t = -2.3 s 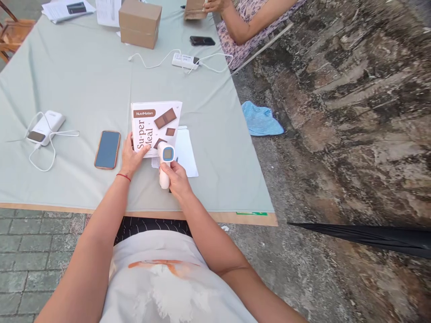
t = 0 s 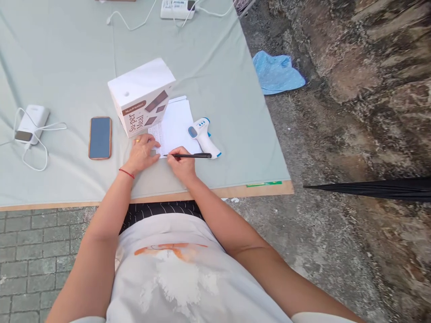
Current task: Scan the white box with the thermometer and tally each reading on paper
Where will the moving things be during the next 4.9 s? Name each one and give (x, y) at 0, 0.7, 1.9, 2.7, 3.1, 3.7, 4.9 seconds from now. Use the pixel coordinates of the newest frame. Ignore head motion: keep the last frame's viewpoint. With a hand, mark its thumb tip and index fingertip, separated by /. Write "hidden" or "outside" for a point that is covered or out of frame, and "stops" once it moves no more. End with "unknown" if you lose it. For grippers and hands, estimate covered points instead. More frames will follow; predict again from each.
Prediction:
white and blue infrared thermometer: (204, 137) (204, 137) (204, 137) (204, 137) (204, 137) (204, 137) (162, 137)
black pen: (189, 155) (186, 156) (189, 156) (189, 155) (188, 156) (181, 153) (170, 154)
left hand: (156, 155)/(159, 148) (157, 155)/(158, 148) (158, 156)/(158, 148) (158, 156)/(159, 148) (158, 155)/(158, 148) (140, 133)/(124, 122) (126, 128)/(124, 117)
right hand: (168, 156)/(170, 157) (167, 157)/(168, 158) (168, 157)/(170, 157) (169, 156)/(171, 157) (169, 157)/(171, 158) (183, 145)/(174, 140) (159, 142)/(161, 147)

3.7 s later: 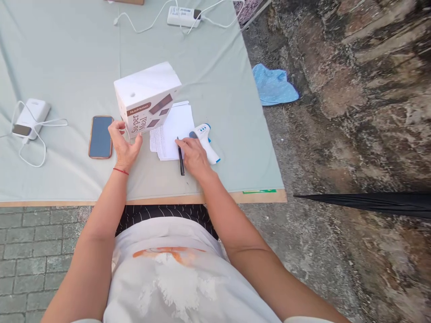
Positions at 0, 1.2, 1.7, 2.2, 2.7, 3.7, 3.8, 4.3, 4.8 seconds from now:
white Super Meal box: (147, 99) (146, 106) (148, 106) (148, 107) (141, 102) (147, 104) stops
white and blue infrared thermometer: (205, 143) (164, 140) (163, 142) (182, 148) (199, 142) (203, 145) stops
black pen: (181, 156) (170, 157) (170, 157) (170, 157) (170, 157) (171, 163) (187, 155) (192, 162) (187, 162)
left hand: (142, 134)/(126, 122) (129, 128)/(127, 116) (137, 130)/(126, 116) (141, 134)/(124, 111) (139, 133)/(113, 111) (160, 153)/(162, 151) (159, 154)/(161, 152) stops
right hand: (183, 148)/(175, 143) (161, 144)/(162, 149) (159, 147)/(159, 149) (175, 156)/(176, 154) (189, 154)/(198, 144) (182, 162)/(178, 162) (184, 159)/(183, 159) (172, 159)/(174, 160) (170, 161)/(170, 162)

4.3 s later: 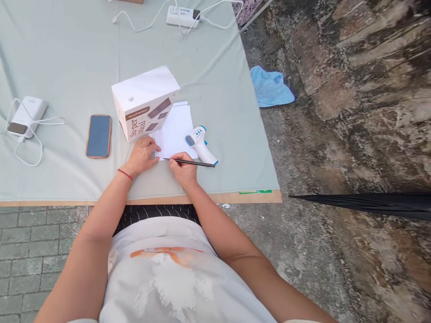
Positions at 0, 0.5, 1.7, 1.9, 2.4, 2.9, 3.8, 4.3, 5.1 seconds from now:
white Super Meal box: (145, 103) (145, 103) (145, 103) (145, 103) (145, 103) (145, 103) (145, 104) (141, 102) (135, 99)
white and blue infrared thermometer: (201, 144) (201, 144) (201, 144) (201, 144) (201, 144) (201, 144) (201, 144) (201, 144) (201, 134)
black pen: (190, 162) (185, 162) (186, 163) (188, 163) (187, 163) (188, 163) (184, 160) (167, 162) (168, 179)
left hand: (157, 157)/(160, 152) (157, 157)/(160, 152) (157, 157)/(160, 151) (157, 157)/(160, 152) (158, 157)/(160, 152) (158, 157)/(159, 151) (133, 136)/(125, 127) unknown
right hand: (171, 160)/(172, 160) (168, 161)/(168, 162) (169, 161)/(170, 162) (170, 161)/(170, 162) (170, 161)/(171, 162) (170, 161)/(171, 162) (178, 155)/(180, 141) (171, 160)/(162, 147) (194, 141)/(190, 140)

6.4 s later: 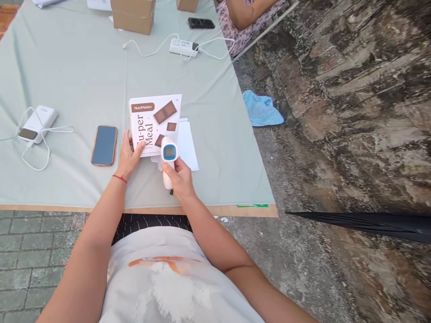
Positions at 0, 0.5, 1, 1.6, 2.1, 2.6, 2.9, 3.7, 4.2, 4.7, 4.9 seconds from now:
white Super Meal box: (155, 125) (152, 124) (129, 109) (137, 94) (145, 98) (149, 100) stops
white and blue infrared thermometer: (168, 159) (187, 159) (202, 155) (209, 157) stops
black pen: (172, 190) (172, 190) (172, 190) (180, 158) (190, 97) (181, 104) (181, 107) (182, 113) (184, 116) (185, 118) (187, 120)
left hand: (144, 143)/(130, 128) (140, 142)/(126, 128) (131, 136)/(110, 122) (136, 116)/(119, 98) (138, 119)/(124, 102) (141, 125)/(126, 106) stops
right hand: (162, 162)/(164, 163) (177, 169)/(176, 162) (197, 161)/(205, 155) (178, 160)/(175, 164) (172, 120)/(174, 122) (172, 129)/(172, 129) (171, 130)/(171, 130) (173, 129)/(172, 130) stops

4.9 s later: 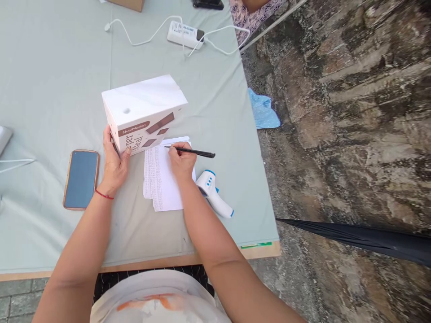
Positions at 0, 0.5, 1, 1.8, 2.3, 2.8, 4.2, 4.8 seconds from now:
white Super Meal box: (143, 114) (145, 115) (131, 113) (132, 122) (136, 121) (137, 122) (127, 112) (132, 114)
white and blue infrared thermometer: (213, 192) (213, 192) (213, 192) (162, 168) (156, 161) (149, 167) (212, 178) (212, 178)
black pen: (191, 151) (192, 151) (161, 181) (150, 197) (150, 197) (150, 197) (156, 183) (192, 148)
left hand: (132, 154)/(110, 124) (135, 152)/(111, 123) (125, 146)/(104, 122) (121, 144)/(113, 130) (124, 144)/(112, 129) (130, 146)/(114, 127) (130, 148)/(100, 122) (129, 149)/(94, 128)
right hand: (172, 149)/(171, 149) (173, 148)/(173, 149) (173, 171)/(158, 165) (157, 174)/(156, 177) (149, 165)/(150, 168) (141, 172)/(145, 174) (170, 173)/(158, 171) (170, 143)/(173, 145)

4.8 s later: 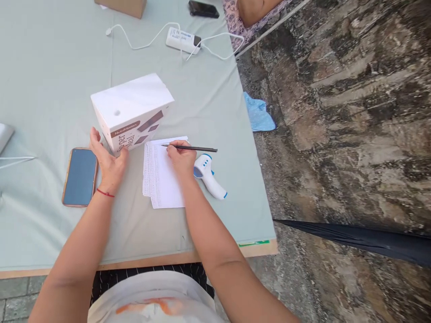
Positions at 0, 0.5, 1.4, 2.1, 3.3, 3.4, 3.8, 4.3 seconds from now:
white and blue infrared thermometer: (209, 176) (209, 176) (209, 176) (209, 176) (209, 176) (209, 176) (209, 176) (179, 167)
black pen: (190, 147) (187, 150) (186, 150) (189, 151) (190, 154) (187, 159) (161, 178) (161, 178)
left hand: (129, 147)/(95, 127) (128, 148)/(102, 126) (130, 149)/(105, 126) (129, 148)/(106, 126) unknown
right hand: (168, 143)/(171, 145) (166, 148)/(167, 148) (168, 149)/(168, 149) (170, 149)/(169, 149) (174, 146)/(172, 146) (173, 147)/(169, 143) (179, 172)/(168, 160) (173, 178)/(175, 164)

